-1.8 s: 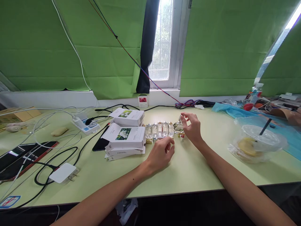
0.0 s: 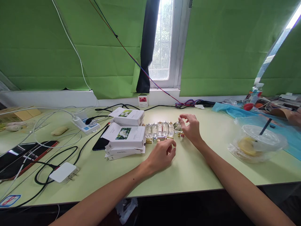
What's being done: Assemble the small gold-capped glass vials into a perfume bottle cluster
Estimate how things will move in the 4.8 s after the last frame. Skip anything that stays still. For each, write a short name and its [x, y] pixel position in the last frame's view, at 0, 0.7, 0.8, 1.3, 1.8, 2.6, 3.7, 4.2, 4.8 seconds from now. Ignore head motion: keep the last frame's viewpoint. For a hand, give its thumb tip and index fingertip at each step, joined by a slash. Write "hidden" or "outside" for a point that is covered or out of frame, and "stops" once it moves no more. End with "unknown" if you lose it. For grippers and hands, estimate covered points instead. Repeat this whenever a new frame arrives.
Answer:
round glass perfume bottle: [178, 126] [178, 125] [178, 125] [179, 126] [179, 126] [171, 129] [165, 136] stops
left hand: [174, 149]/[176, 150] [174, 150]/[176, 151] [174, 150]/[176, 151] [175, 151]/[177, 152] [175, 151]/[177, 153] [168, 141]/[164, 130] [169, 143]/[164, 130] [168, 142]/[166, 132] [170, 141]/[166, 133]
right hand: [180, 118]/[179, 117] [178, 120]/[179, 115] [177, 120]/[180, 116] [172, 124]/[180, 125] [174, 124]/[179, 123] [169, 126]/[175, 117] [162, 139]/[163, 127] [162, 137]/[162, 128] [168, 129]/[164, 126]

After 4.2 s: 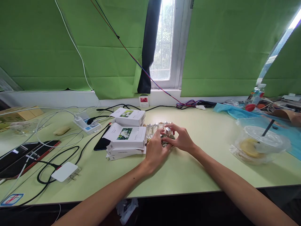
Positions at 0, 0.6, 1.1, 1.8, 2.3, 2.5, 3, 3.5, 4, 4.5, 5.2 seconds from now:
right hand: [163, 138]/[163, 128] [169, 130]/[166, 127] [168, 130]/[166, 129] stops

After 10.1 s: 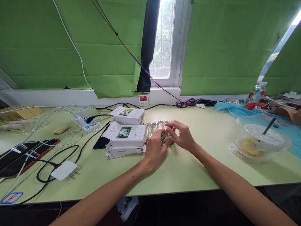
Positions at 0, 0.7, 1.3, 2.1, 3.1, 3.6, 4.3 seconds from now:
round glass perfume bottle: [167, 137] [167, 137] [167, 137] [167, 136] [168, 138] [172, 137] [176, 134]
left hand: [170, 139]/[168, 132] [169, 139]/[168, 133] [169, 139]/[167, 134] [170, 139]/[166, 131] [171, 141]/[168, 134] [177, 143]/[169, 131] [176, 143]/[169, 132]
right hand: [168, 128]/[165, 128] [164, 129]/[169, 131] [163, 130]/[171, 132] [163, 129]/[172, 132] [166, 130]/[175, 134] [171, 130]/[178, 133] [175, 127]/[181, 130]

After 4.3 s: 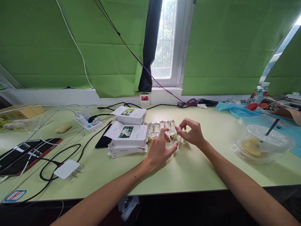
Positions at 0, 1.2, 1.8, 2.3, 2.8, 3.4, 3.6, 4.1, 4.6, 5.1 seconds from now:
round glass perfume bottle: [178, 134] [181, 129] [180, 127] [179, 127] [179, 127] [179, 126] stops
left hand: [178, 143]/[171, 131] [177, 144]/[172, 136] [177, 144]/[173, 137] [176, 144]/[173, 137] [176, 144]/[173, 137] [176, 144]/[173, 138] stops
right hand: [177, 127]/[183, 130] [177, 121]/[177, 120] [177, 123]/[176, 118] [178, 123]/[176, 116] [178, 125]/[175, 116] [178, 124]/[175, 113] [177, 123]/[175, 113] [177, 123]/[175, 112] [178, 123]/[175, 113] [181, 119]/[179, 111]

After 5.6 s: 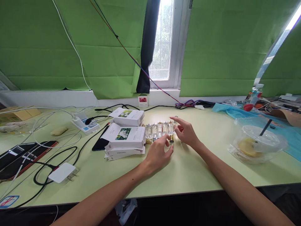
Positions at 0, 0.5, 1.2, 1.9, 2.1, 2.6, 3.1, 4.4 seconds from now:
small gold cap: [172, 138] [172, 138] [172, 139] [175, 141] [176, 142] [177, 142] [177, 141] hidden
small clear glass vial: [171, 129] [171, 129] [171, 129] [171, 130] [171, 131] [171, 131] [172, 132] [173, 136]
left hand: [172, 146]/[172, 142] [172, 148]/[173, 148] [174, 151]/[177, 145] [175, 153]/[178, 147] [175, 154]/[179, 149] [175, 154]/[178, 146] [177, 154]/[178, 148] [179, 158]/[178, 154]

